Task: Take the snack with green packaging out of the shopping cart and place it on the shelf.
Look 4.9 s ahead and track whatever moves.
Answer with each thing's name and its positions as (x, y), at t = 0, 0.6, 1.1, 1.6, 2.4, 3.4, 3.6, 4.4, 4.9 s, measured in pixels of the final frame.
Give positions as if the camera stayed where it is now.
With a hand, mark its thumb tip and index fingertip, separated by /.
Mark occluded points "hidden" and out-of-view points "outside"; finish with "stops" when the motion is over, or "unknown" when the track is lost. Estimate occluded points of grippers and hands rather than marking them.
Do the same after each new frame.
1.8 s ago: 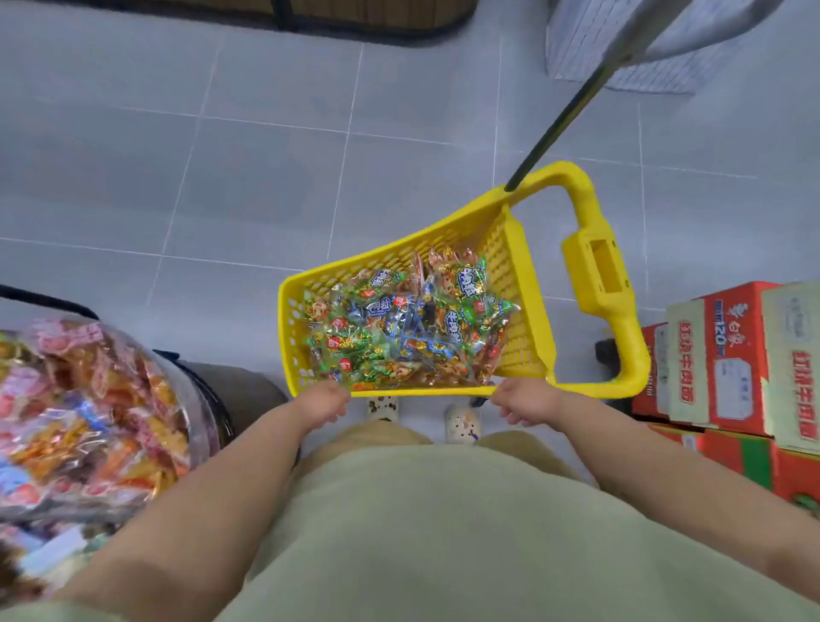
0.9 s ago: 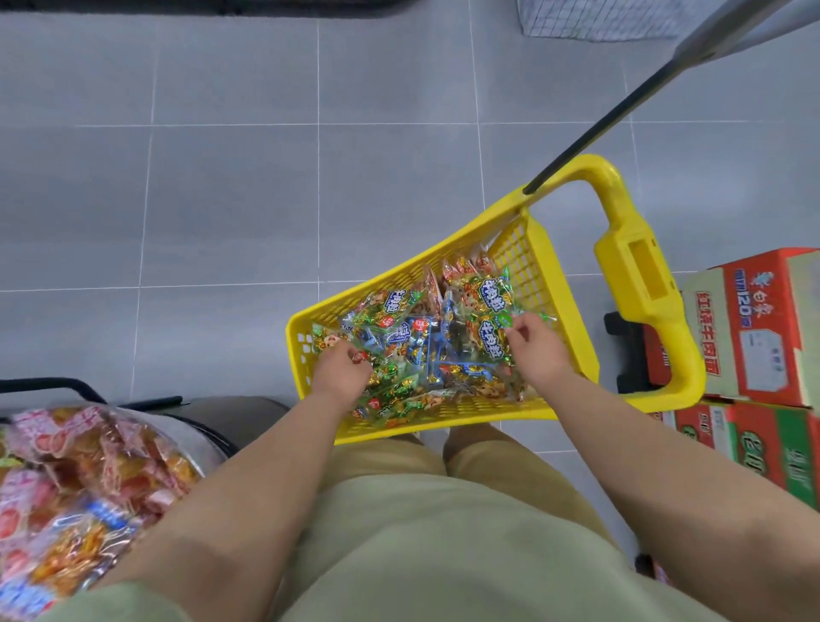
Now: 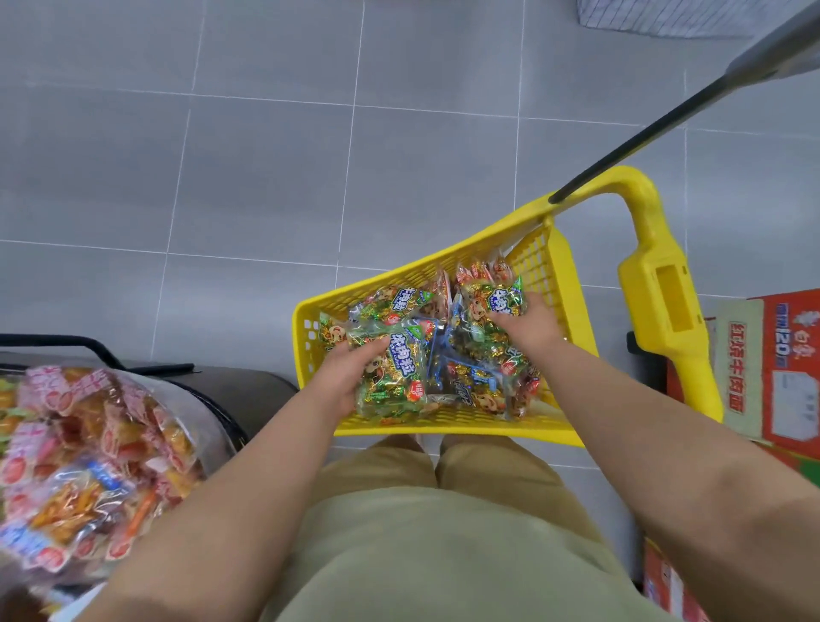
green beef cube snack packet: (491, 303) (452, 355) (429, 380) (420, 374) (364, 430) outside outside outside outside
green beef cube snack packet: (528, 334) (528, 334) (500, 344) (502, 347) (526, 391) outside outside outside outside
left hand: (393, 332)/(370, 335) (409, 305)/(401, 321) (430, 353)/(381, 352) (416, 351)/(383, 355) (343, 407)/(359, 400) outside outside outside outside
right hand: (489, 311)/(524, 290) (472, 355)/(488, 327) (513, 339)/(526, 308) (505, 352)/(531, 320) (516, 382)/(537, 357) outside outside outside outside

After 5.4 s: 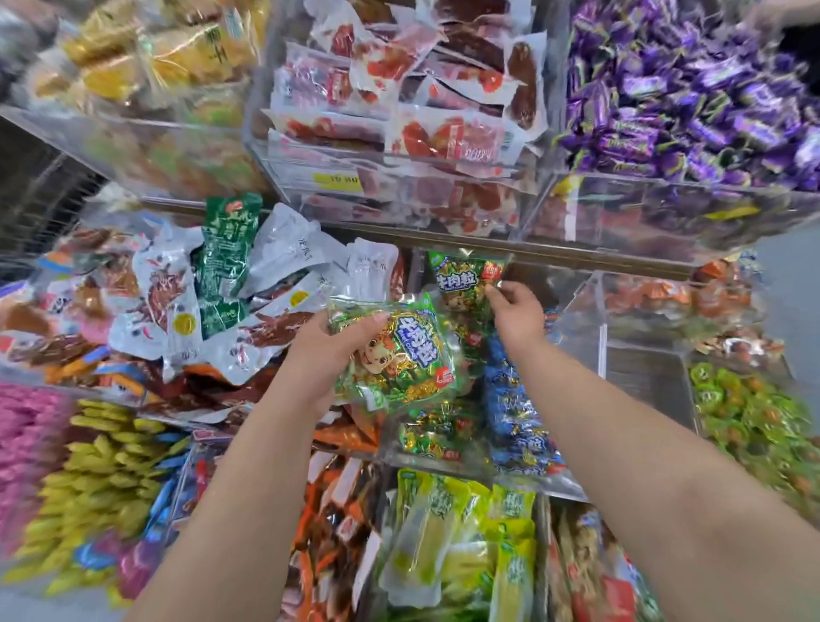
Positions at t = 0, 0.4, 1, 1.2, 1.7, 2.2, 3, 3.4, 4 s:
green beef cube snack packet: hidden hidden (368, 358) (354, 357) (361, 340) (362, 344) (461, 310) (458, 320) (469, 306)
green beef cube snack packet: (396, 350) (410, 353) (482, 333) (482, 306) (455, 302) (456, 296) (464, 295) stops
left hand: (388, 313)/(344, 296) (407, 309)/(369, 300) (351, 323)/(337, 329) (337, 323)/(318, 331) (346, 305)/(322, 302) (357, 310)/(347, 304) (400, 319)/(383, 301) (456, 339)/(465, 275) (455, 329)/(468, 257)
right hand: (486, 286)/(494, 287) (507, 292)/(513, 292) (515, 339)/(531, 333) (514, 308)/(528, 296) (473, 301)/(497, 288) (459, 321)/(486, 309) (485, 326)/(499, 318) (472, 346)/(483, 335) (499, 310)/(500, 285)

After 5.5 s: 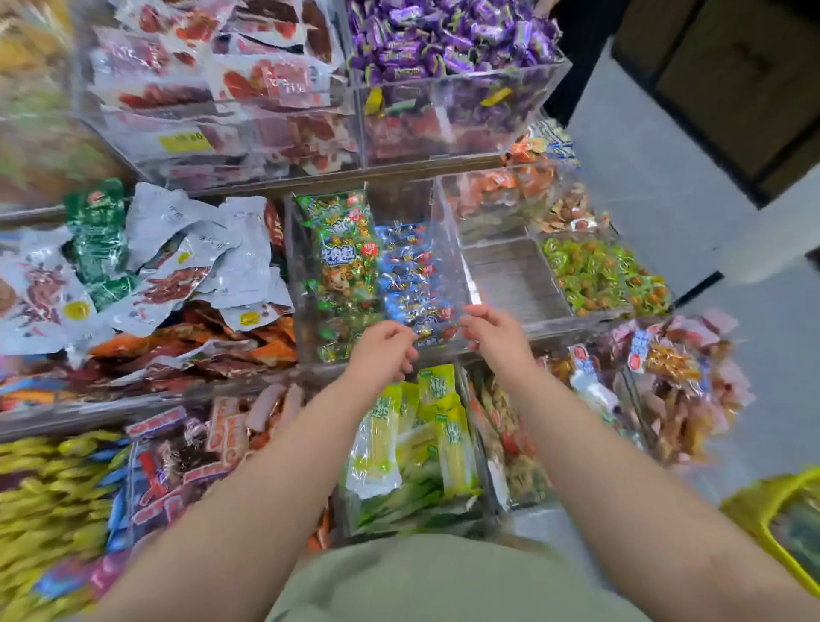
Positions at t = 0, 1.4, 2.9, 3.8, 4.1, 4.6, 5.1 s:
green beef cube snack packet: hidden hidden outside (800, 523) (802, 519) outside hidden
green beef cube snack packet: hidden hidden outside outside outside outside (781, 522)
left hand: (407, 336)/(415, 340) outside outside (812, 515)/(794, 514) outside/(784, 502) outside (799, 510)/(782, 515)
right hand: (464, 322)/(460, 312) outside outside outside outside outside outside

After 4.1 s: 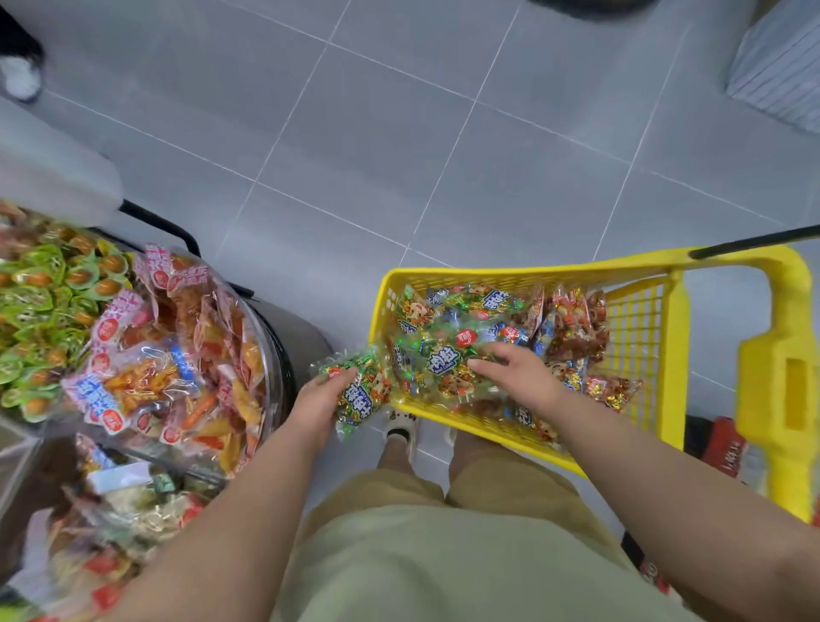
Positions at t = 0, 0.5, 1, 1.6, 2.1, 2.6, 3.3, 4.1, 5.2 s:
green beef cube snack packet: (450, 367) (371, 395) (341, 416) (315, 449) outside outside outside outside outside
green beef cube snack packet: hidden (432, 346) (431, 359) (445, 407) (391, 512) outside outside outside outside
left hand: (360, 370)/(351, 374) (369, 377)/(370, 371) (339, 397)/(343, 404) (317, 428)/(281, 418) outside outside outside outside outside
right hand: (465, 358)/(475, 341) (396, 374)/(402, 374) (440, 375)/(454, 358) (446, 399)/(474, 381) (388, 504)/(398, 493) outside outside outside outside

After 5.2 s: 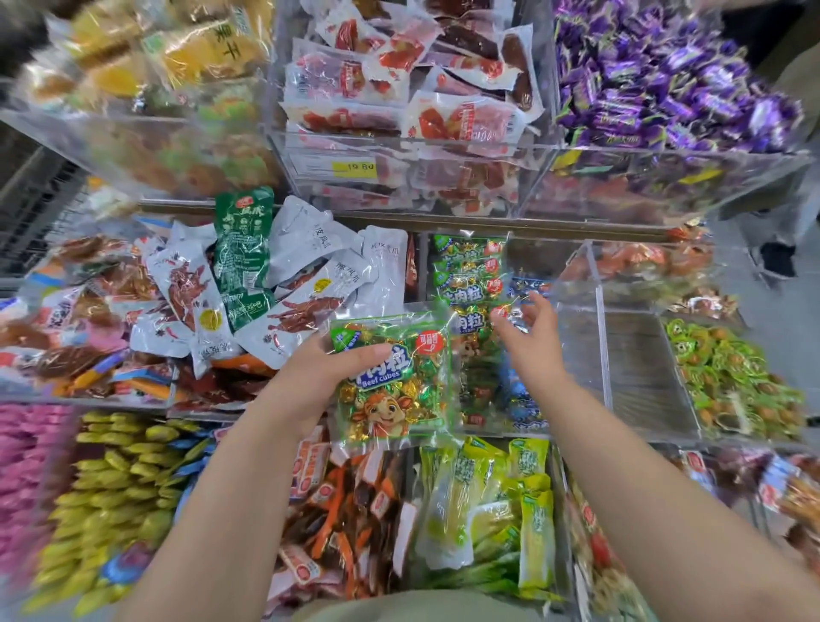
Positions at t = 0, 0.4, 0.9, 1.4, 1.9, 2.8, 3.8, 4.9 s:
green beef cube snack packet: hidden hidden (387, 344) (405, 344) (403, 345) (494, 350) (484, 345) (484, 335)
green beef cube snack packet: (389, 381) (414, 374) (464, 343) (464, 339) (464, 332) hidden (476, 316) hidden
green beef cube snack packet: (477, 327) (480, 292) (480, 292) (480, 292) (480, 292) (480, 292) (480, 292) hidden
left hand: (397, 359)/(371, 334) (425, 337)/(390, 330) (384, 316)/(363, 309) (405, 329)/(381, 316) (395, 331)/(381, 323) (477, 346)/(477, 304) (464, 374)/(449, 283) (459, 370)/(482, 273)
right hand: (490, 312)/(520, 291) (433, 372)/(438, 351) (478, 343)/(486, 324) (446, 365)/(469, 306) (437, 353)/(480, 302) (501, 367)/(521, 339) (465, 372)/(489, 306) (471, 364)/(495, 296)

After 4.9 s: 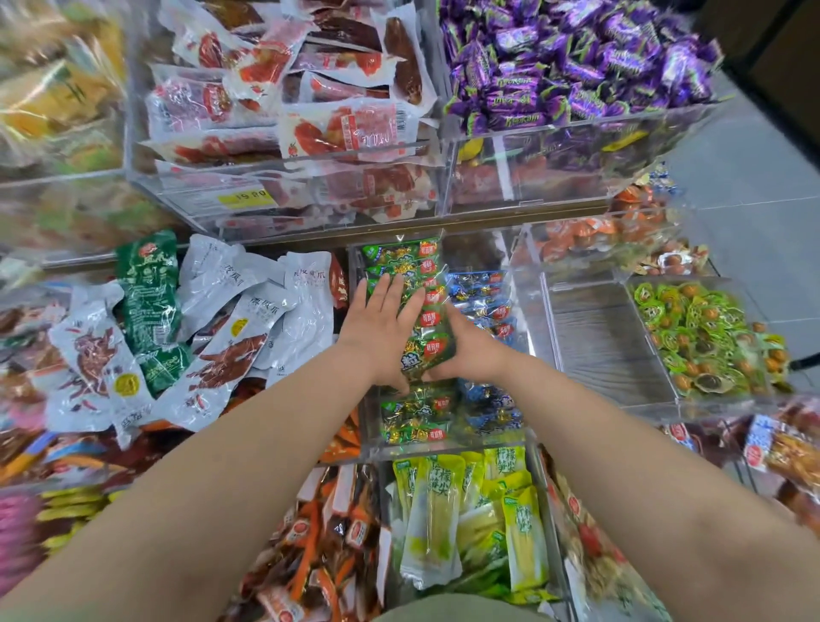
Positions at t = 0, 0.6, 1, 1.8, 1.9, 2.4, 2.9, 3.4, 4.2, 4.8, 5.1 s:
green beef cube snack packet: (422, 350) (432, 371) (432, 371) hidden hidden hidden hidden hidden hidden hidden hidden
left hand: (412, 384)/(419, 279) (457, 374)/(437, 347) (478, 565)/(479, 579) outside outside outside outside outside outside outside outside
right hand: (422, 377)/(441, 298) (526, 386)/(514, 372) (562, 545)/(553, 530) outside outside outside outside outside outside outside outside

